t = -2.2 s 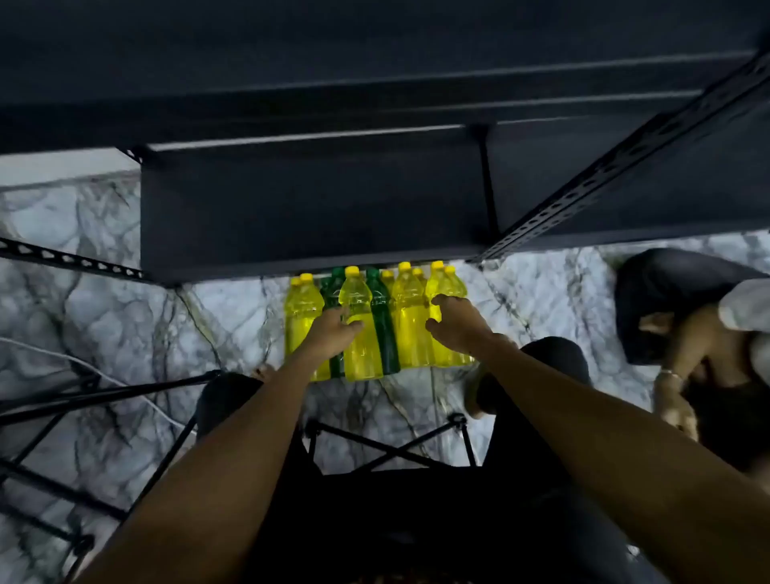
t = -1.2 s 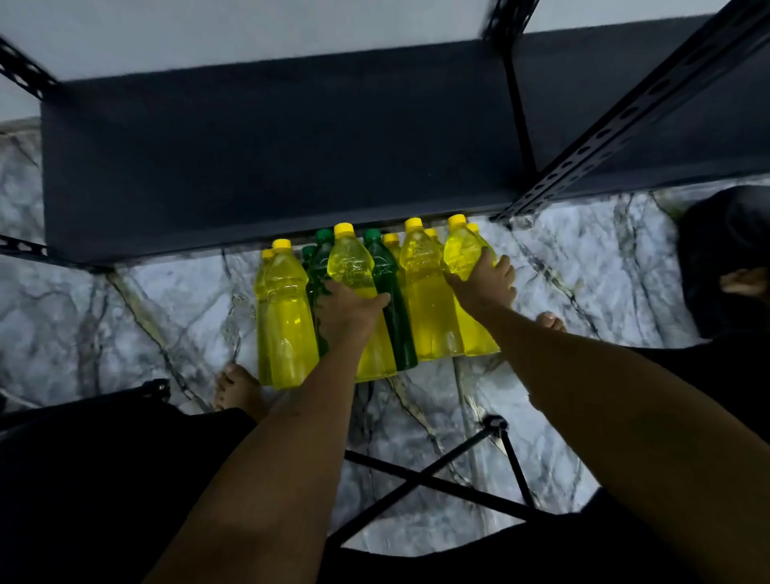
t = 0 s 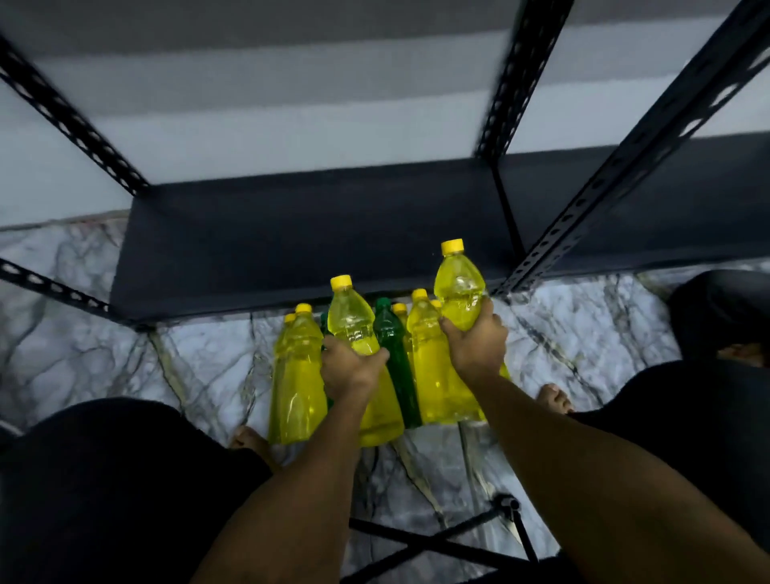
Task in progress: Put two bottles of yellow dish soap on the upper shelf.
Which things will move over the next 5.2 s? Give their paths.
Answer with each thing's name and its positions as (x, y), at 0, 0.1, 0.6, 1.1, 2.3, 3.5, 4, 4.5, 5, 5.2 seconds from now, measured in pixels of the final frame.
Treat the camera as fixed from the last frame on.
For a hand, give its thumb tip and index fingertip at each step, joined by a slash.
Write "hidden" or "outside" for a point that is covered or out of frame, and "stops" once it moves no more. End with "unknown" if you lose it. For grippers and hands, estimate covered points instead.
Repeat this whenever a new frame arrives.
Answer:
yellow dish soap bottle: (361, 359) (358, 349) (307, 242) hidden hidden hidden hidden hidden hidden hidden
yellow dish soap bottle: (464, 319) (455, 315) (472, 236) hidden hidden hidden hidden hidden hidden hidden
left hand: (388, 346)/(334, 343) (387, 334)/(328, 328) (369, 217)/(260, 205) unknown
right hand: (442, 318)/(481, 301) (429, 311)/(469, 296) (428, 223)/(478, 173) unknown

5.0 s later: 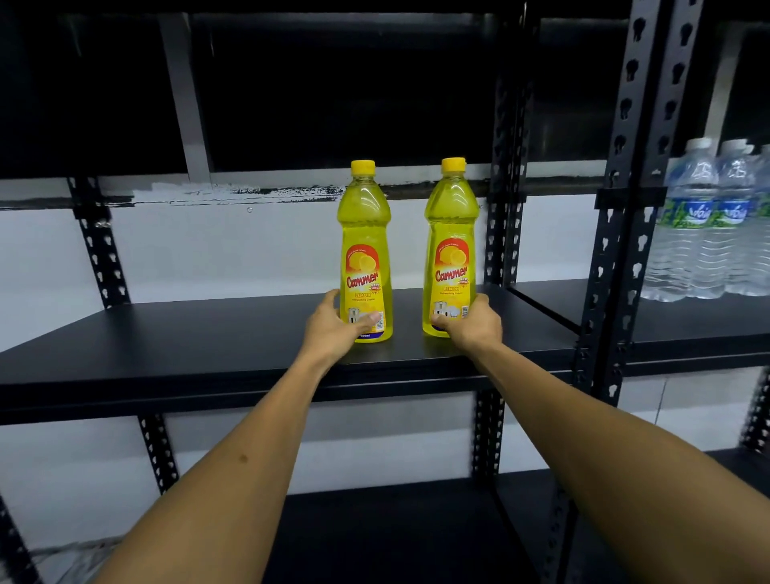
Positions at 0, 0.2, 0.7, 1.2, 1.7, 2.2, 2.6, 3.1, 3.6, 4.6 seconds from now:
yellow dish soap bottle: (365, 253) (367, 252) (398, 242) (412, 237) (412, 237) (412, 237) (415, 237) (459, 241) (490, 238) (491, 237)
yellow dish soap bottle: (450, 249) (452, 247) (474, 235) (475, 230) (471, 231) stops
left hand: (379, 313)/(350, 292) (381, 316)/(355, 294) (407, 297)/(382, 277) (420, 286)/(398, 268) (418, 288)/(397, 267) (397, 297)/(386, 283) (396, 296)/(396, 289) (392, 295)/(397, 296) (393, 295)/(396, 295) (388, 307)/(383, 312)
right hand: (432, 314)/(464, 307) (438, 316)/(469, 300) (465, 294)/(490, 278) (465, 280)/(487, 269) (462, 278)/(486, 265) (438, 255)/(465, 241) (397, 284)/(424, 259) (446, 290)/(468, 263) (478, 283)/(503, 252) (476, 292)/(499, 274)

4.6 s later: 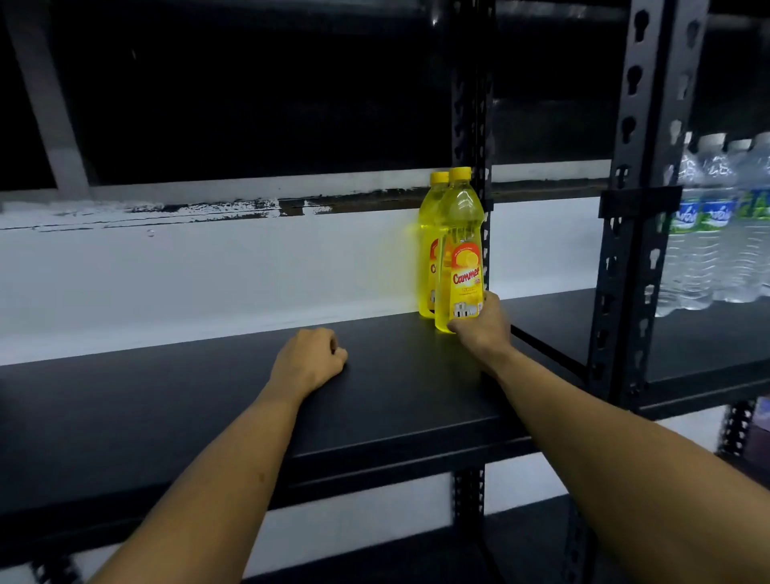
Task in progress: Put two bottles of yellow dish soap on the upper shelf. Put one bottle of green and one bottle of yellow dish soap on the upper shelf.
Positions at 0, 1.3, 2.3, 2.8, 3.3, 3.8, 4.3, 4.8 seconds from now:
left hand: (339, 349)/(334, 355) outside outside outside outside outside outside outside
right hand: (446, 322)/(472, 297) outside outside outside outside outside outside outside

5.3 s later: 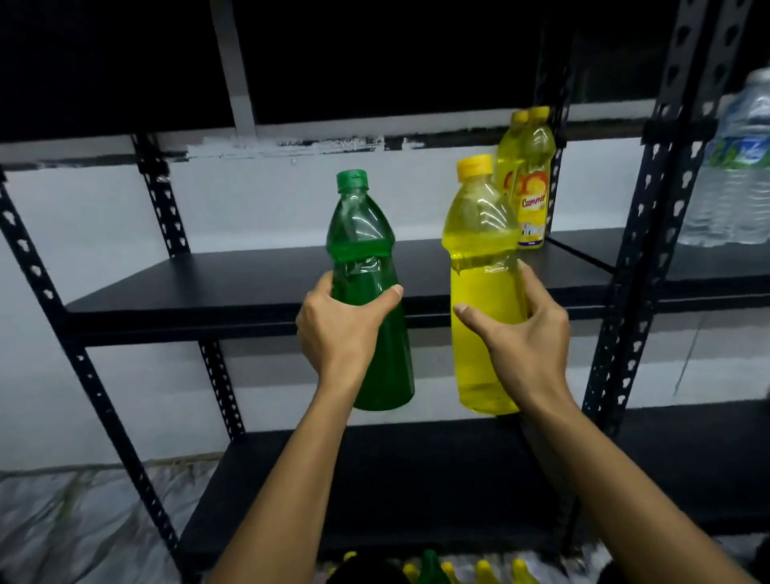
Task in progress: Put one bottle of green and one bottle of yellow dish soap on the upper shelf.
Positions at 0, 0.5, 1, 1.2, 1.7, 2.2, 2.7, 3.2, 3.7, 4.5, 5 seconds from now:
green dish soap bottle: (368, 291) (378, 202) (389, 203) (393, 202) (393, 201) (396, 202) (405, 200) (414, 199) (412, 197) (465, 193) (475, 192)
yellow dish soap bottle: (486, 287) (477, 197) (474, 198) (475, 198) (473, 199) (464, 199) (471, 197) (466, 197) (464, 195) (537, 192) (554, 186)
left hand: (398, 285)/(364, 284) (407, 189)/(368, 194) (417, 194)/(373, 194) (420, 199)/(370, 188) (424, 230)/(369, 217) (428, 251)/(376, 222) (429, 258)/(383, 231) (412, 258)/(389, 236) (419, 262)/(404, 239) (476, 259)/(447, 242) (484, 257)/(455, 241)
right hand: (458, 304)/(507, 257) (449, 202)/(504, 173) (453, 205)/(500, 179) (454, 209)/(501, 179) (443, 239)/(499, 199) (436, 255)/(482, 206) (446, 242)/(483, 216) (465, 241)/(493, 220) (453, 241)/(476, 222) (519, 249)/(542, 235) (539, 243)/(564, 224)

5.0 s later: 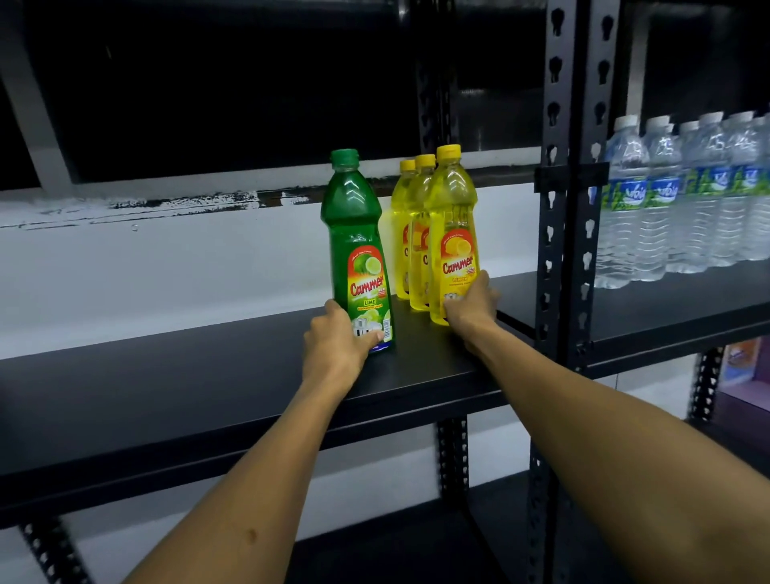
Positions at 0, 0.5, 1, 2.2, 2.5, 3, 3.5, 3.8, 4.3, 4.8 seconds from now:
green dish soap bottle: (357, 253) (356, 253) (353, 256) (362, 242) stops
left hand: (381, 332)/(344, 315) (380, 334)/(342, 316) (337, 365)/(306, 368) (344, 327)/(315, 322) (348, 320)/(324, 323) (347, 320)/(325, 331) (323, 337)/(315, 345) (310, 370)/(297, 382) (310, 530)/(287, 445) outside
right hand: (448, 303)/(472, 279) (445, 300)/(468, 278) (428, 352)/(422, 329) (359, 299)/(381, 279) (359, 289)/(380, 274) (361, 288)/(381, 275) (369, 321)/(384, 321) (378, 348)/(390, 350) (413, 496)/(415, 447) outside

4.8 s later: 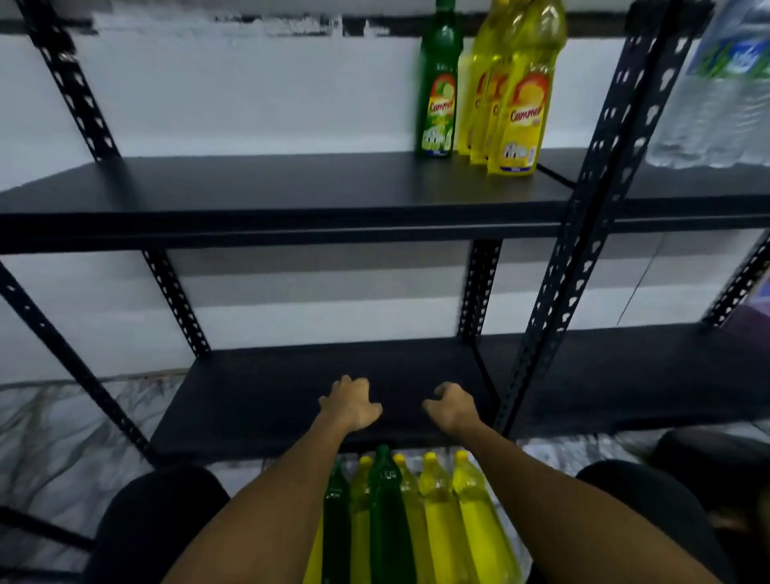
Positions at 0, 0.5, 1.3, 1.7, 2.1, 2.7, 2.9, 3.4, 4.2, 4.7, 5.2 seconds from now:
green dish soap bottle: (389, 518) (389, 518) (385, 478) (385, 478) (374, 477) (345, 438) (342, 396) (330, 191) (321, 55) (325, 73) (327, 70)
yellow dish soap bottle: (443, 518) (443, 518) (433, 487) (439, 485) (434, 486) (418, 421) (413, 392) (442, 218) (446, 61) (442, 70) (442, 68)
left hand: (380, 405)/(364, 389) (381, 502)/(372, 505) (417, 521)/(372, 521) (413, 519)/(372, 521) (407, 511)/(370, 510) (388, 449)/(344, 442) (391, 414)/(343, 397) (386, 255)/(326, 220) (365, 100)/(297, 74) (366, 120)/(302, 90) (357, 135)/(308, 116)
right hand: (424, 403)/(438, 394) (425, 492)/(438, 489) (427, 520)/(464, 513) (426, 517)/(467, 514) (423, 513)/(462, 511) (407, 437)/(426, 416) (405, 409)/(423, 384) (426, 274)/(447, 246) (418, 105)/(490, 68) (417, 109)/(489, 76) (416, 134)/(477, 105)

